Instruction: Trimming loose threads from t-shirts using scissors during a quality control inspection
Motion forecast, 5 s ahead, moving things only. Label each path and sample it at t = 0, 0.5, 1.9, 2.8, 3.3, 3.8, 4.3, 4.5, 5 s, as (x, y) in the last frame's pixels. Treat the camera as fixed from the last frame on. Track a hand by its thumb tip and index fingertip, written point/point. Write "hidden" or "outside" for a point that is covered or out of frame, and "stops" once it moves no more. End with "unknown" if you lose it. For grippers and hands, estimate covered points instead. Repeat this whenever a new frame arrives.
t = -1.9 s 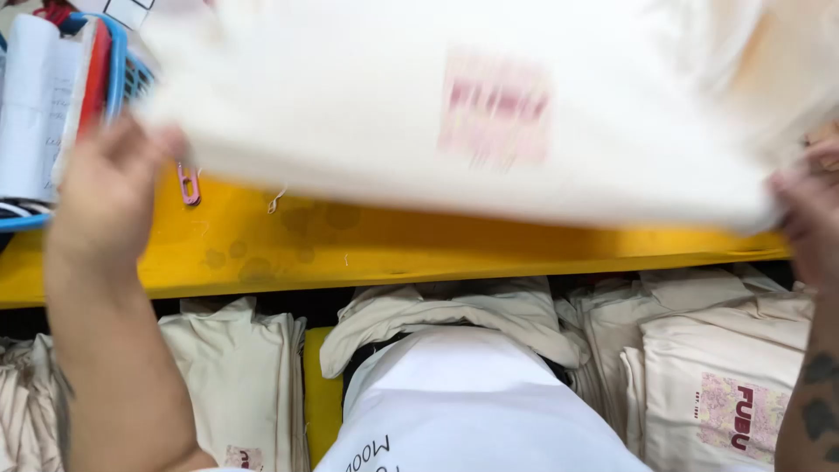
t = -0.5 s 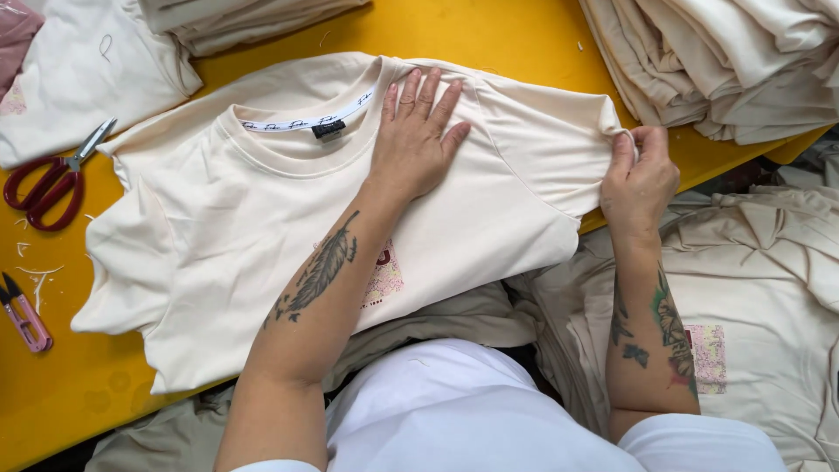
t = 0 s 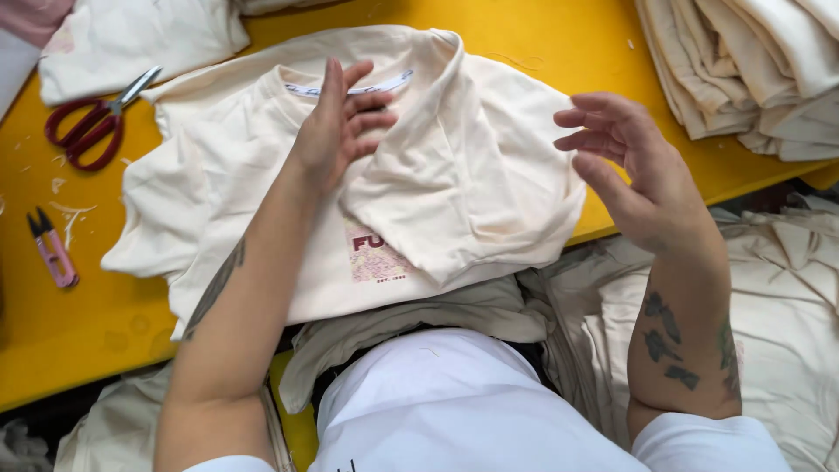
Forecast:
pink thread snips: (52, 249) (52, 249) (52, 249) (52, 249) (39, 219) (427, 103) (388, 66) (407, 87) (433, 97)
left hand: (328, 64)/(371, 67) (351, 203)/(353, 171) (374, 109)/(365, 77) (146, 106)/(148, 96) (46, 230)/(43, 226) (443, 94)/(440, 83) (409, 56)/(405, 63) (418, 102)/(417, 77) (437, 106)/(429, 87)
right hand: (581, 160)/(579, 106) (445, 139)/(426, 105) (475, 49)/(480, 29) (458, 81)/(463, 76) (454, 98)/(461, 61) (464, 100)/(469, 59) (454, 97)/(462, 54) (458, 98)/(462, 54) (461, 98)/(461, 55)

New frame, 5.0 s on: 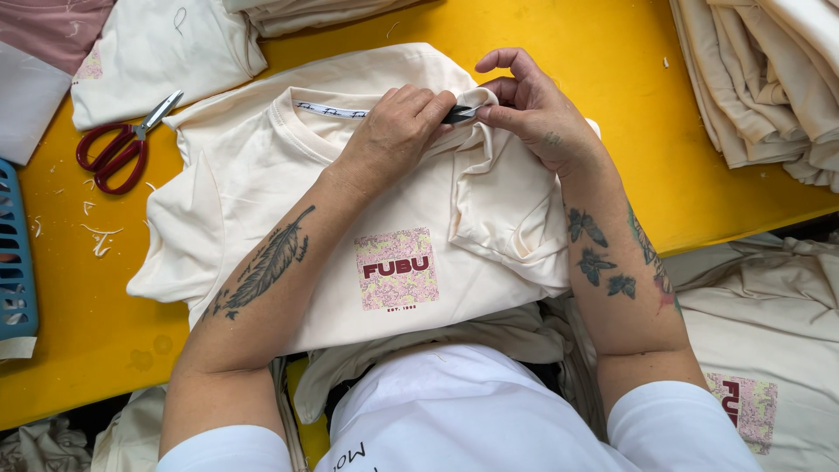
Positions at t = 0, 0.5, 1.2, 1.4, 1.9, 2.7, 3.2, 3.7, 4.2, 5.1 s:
cream FUBU t-shirt: (367, 203) (364, 204) (347, 208) (345, 210) (340, 221) (332, 219) (336, 218) (333, 219) (339, 218) (344, 222)
pink thread snips: (450, 115) (430, 88) (413, 133) (403, 142) (387, 192) (382, 187) (378, 192) (420, 170) stops
left hand: (455, 122)/(446, 103) (438, 99)/(434, 79) (437, 124)/(438, 109) (428, 128)/(430, 119) (413, 168)/(418, 160) (413, 177)/(417, 176) (418, 183)/(419, 174) (428, 179)/(425, 144) stops
right hand: (479, 116)/(480, 71) (485, 89)/(502, 57) (466, 106)/(473, 75) (441, 129)/(444, 120) (440, 147)/(439, 145) (428, 154)/(423, 155) (433, 149)/(428, 151) (443, 145)/(437, 151) stops

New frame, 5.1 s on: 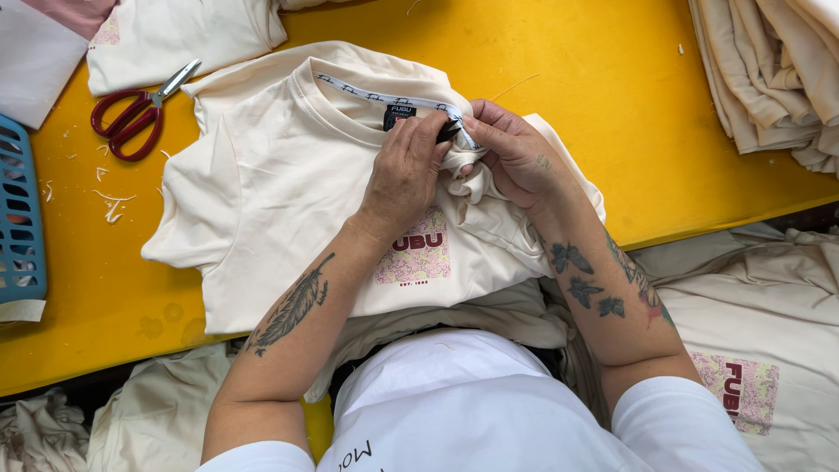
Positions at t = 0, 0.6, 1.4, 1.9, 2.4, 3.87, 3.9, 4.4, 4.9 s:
cream FUBU t-shirt: (361, 190) (355, 189) (354, 190) (349, 190) (357, 191) (368, 195) (385, 196) (375, 191) (359, 193)
pink thread snips: (444, 132) (419, 148) (427, 157) (405, 155) (439, 138) (410, 121) (392, 104) (265, 90) (247, 101)
left hand: (449, 142)/(452, 112) (443, 137)/(442, 125) (437, 143)/(439, 137) (423, 147)/(423, 148) (443, 146)/(442, 123) (415, 117)/(414, 95) (401, 109)/(397, 86) (289, 78)/(287, 105) (270, 82)/(272, 113)
right hand: (464, 122)/(457, 123) (456, 124)/(451, 124) (450, 125)/(451, 126) (452, 123)/(450, 126) (459, 122)/(454, 124) (473, 102)/(471, 106) (481, 92)/(481, 97) (398, 136)/(407, 89) (397, 118)/(399, 73)

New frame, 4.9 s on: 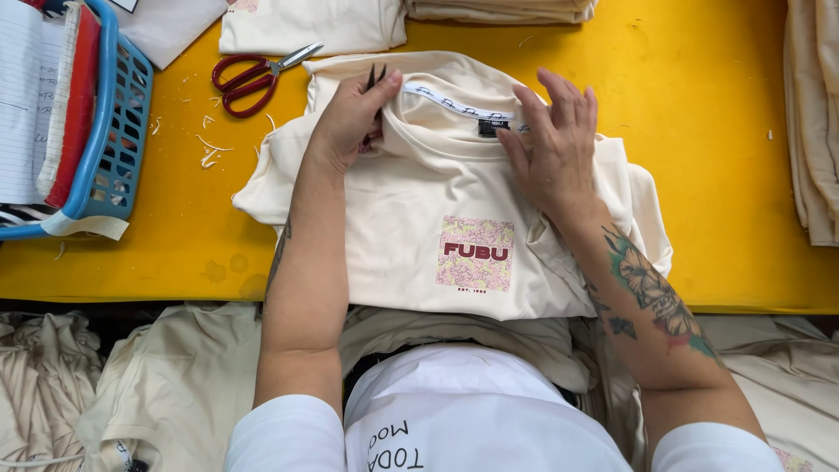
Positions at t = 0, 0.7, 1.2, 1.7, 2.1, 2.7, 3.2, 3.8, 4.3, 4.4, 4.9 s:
pink thread snips: (374, 84) (397, 151) (408, 150) (424, 137) (433, 135) (432, 135) (431, 135) (432, 135) (432, 135) (428, 134) (159, 147)
left hand: (399, 73)/(391, 100) (419, 136)/(419, 131) (423, 138)/(423, 140) (429, 144)/(425, 119) (432, 144)/(432, 121) (428, 145)/(429, 121) (428, 145)/(429, 121) (430, 144)/(430, 121) (434, 147)/(431, 119) (427, 144)/(427, 120) (245, 140)/(227, 134)
right hand: (501, 130)/(517, 91) (428, 115)/(428, 125) (427, 120)/(430, 125) (451, 108)/(447, 115) (448, 119)/(445, 122) (449, 119)/(443, 121) (449, 119)/(441, 121) (446, 119)/(440, 121) (447, 118)/(444, 121) (444, 117)/(439, 121) (625, 241)/(664, 204)

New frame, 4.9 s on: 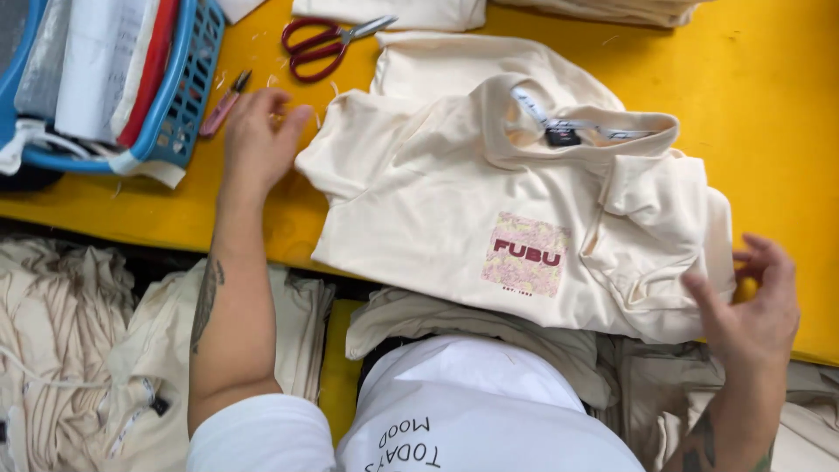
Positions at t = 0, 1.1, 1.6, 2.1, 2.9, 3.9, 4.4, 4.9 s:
cream FUBU t-shirt: (511, 197) (540, 204) hidden hidden hidden hidden hidden hidden
cream FUBU t-shirt: (800, 439) (800, 439) (800, 439) (800, 439) outside (617, 149) (595, 151) (587, 136)
right hand: (684, 271)/(735, 239) outside unknown

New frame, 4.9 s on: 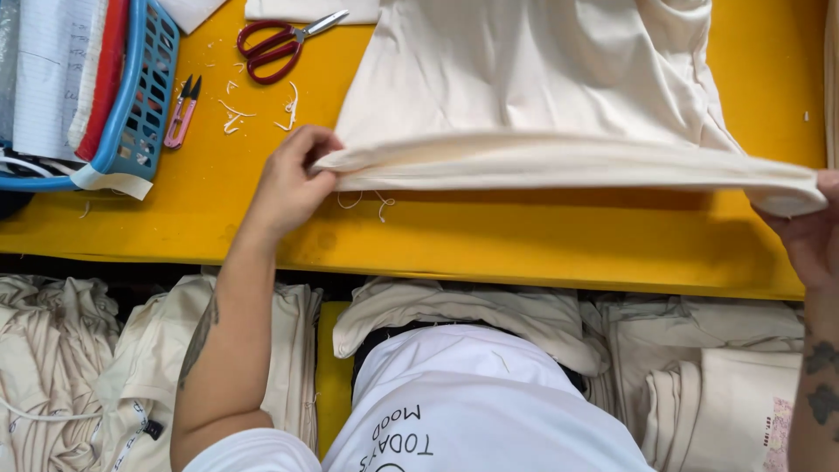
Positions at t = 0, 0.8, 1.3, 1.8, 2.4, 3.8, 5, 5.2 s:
cream FUBU t-shirt: (537, 98) (521, 58) (521, 55) (519, 57) (522, 71) (529, 61) stops
red-handled scissors: (286, 45) (286, 45) (286, 45) (286, 45) (288, 32) (418, 119) (489, 108) (490, 108)
left hand: (332, 175)/(342, 154) (283, 116)/(276, 105) (285, 116)/(286, 101) (243, 58)/(240, 38) (305, 67)/(292, 41) (397, 153)/(417, 104) (454, 127)/(484, 90) (455, 126)/(484, 93)
right hand: (815, 182)/(816, 186) (793, 111)/(765, 113) (795, 112)/(767, 117) (590, 154)/(575, 143) (569, 131)/(565, 121) (540, 117)/(553, 108) stops

